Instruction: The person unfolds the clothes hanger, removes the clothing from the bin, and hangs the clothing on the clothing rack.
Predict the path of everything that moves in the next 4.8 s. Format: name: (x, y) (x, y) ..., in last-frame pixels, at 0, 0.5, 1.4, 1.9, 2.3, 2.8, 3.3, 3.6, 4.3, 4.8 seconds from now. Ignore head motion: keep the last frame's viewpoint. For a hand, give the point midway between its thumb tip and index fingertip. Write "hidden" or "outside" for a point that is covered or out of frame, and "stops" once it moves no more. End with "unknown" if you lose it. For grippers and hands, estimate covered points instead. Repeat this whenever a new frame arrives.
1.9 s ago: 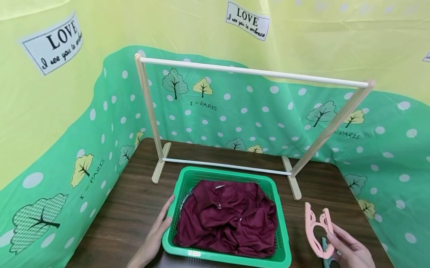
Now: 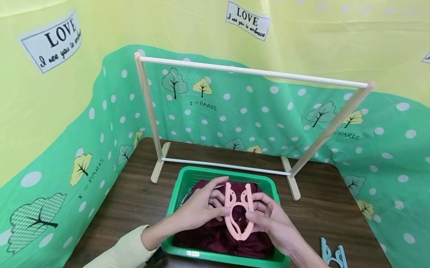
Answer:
pink folding clothes hanger: (239, 214) (235, 214) (231, 214) (234, 203) (239, 196) (236, 199) (229, 195) (231, 198) (233, 198) (238, 204)
left hand: (237, 196) (234, 197) (215, 185) (209, 192) (212, 204) (212, 209) (221, 209) (221, 210) (222, 210) (226, 215)
right hand: (254, 207) (251, 211) (268, 214) (271, 210) (274, 208) (268, 211) (265, 210) (266, 206) (275, 203) (267, 197)

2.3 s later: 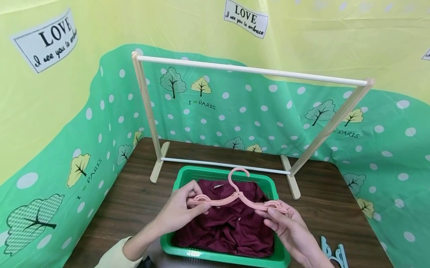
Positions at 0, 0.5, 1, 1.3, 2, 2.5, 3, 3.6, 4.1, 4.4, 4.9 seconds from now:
pink folding clothes hanger: (239, 196) (235, 198) (228, 195) (230, 197) (232, 198) (237, 204) (233, 204) (226, 195) (226, 193) (229, 196) (239, 204)
left hand: (211, 204) (212, 208) (220, 209) (220, 210) (221, 209) (225, 215) (222, 212) (215, 205) (216, 204) (219, 207) (228, 212)
right hand: (273, 207) (267, 211) (264, 209) (265, 205) (274, 203) (266, 197) (281, 197) (303, 209) (295, 215) (290, 207) (261, 212)

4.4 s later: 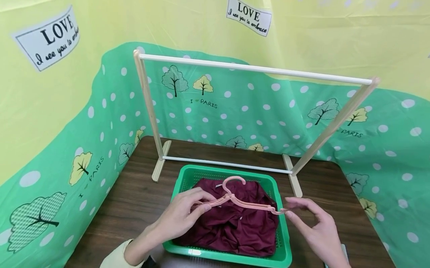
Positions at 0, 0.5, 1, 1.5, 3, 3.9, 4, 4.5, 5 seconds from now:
pink folding clothes hanger: (231, 196) (241, 204) (243, 204) (248, 202) (270, 197) (298, 191) (297, 191) (295, 193) (283, 201)
left hand: (221, 207) (230, 212) (222, 208) (210, 195) (199, 194) (216, 196) (215, 199) (208, 195) (211, 194)
right hand: (292, 207) (263, 212) (265, 212) (271, 211) (291, 208) (315, 204) (315, 205) (313, 206) (305, 211)

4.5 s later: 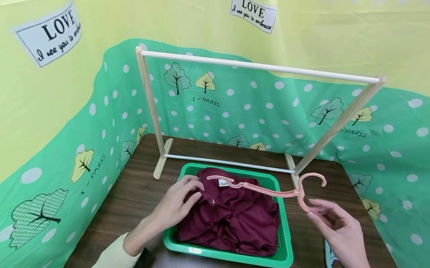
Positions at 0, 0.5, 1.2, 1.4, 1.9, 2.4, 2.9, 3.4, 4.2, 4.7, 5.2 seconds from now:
pink folding clothes hanger: (298, 194) (285, 201) (252, 202) (244, 201) (240, 201) (238, 202) (226, 193) (221, 188) stops
left hand: (209, 193) (213, 193) (237, 211) (241, 214) (242, 206) (238, 205) (226, 195) (221, 191) stops
right hand: (316, 207) (307, 212) (275, 211) (267, 210) (266, 211) (266, 214) (292, 203) (319, 192) (269, 202) (267, 207) (283, 209)

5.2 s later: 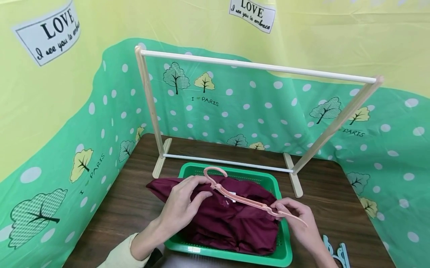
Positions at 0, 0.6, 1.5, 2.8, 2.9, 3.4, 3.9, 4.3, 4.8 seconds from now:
right hand: (282, 208) (304, 210) (305, 214) (305, 224) (304, 226) (303, 222) (304, 218) (301, 222) (301, 225)

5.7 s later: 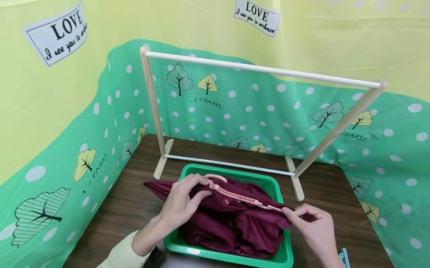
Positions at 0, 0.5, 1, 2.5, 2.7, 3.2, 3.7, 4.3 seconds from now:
pink folding clothes hanger: (215, 187) (221, 192) (221, 191) (244, 183) (245, 183) (239, 189) (241, 188) (245, 195)
left hand: (218, 191) (223, 197) (223, 194) (221, 206) (224, 218) (223, 190) (223, 190) (226, 194)
right hand: (294, 215) (269, 217) (254, 235) (272, 203) (272, 204) (268, 209) (266, 210) (262, 209)

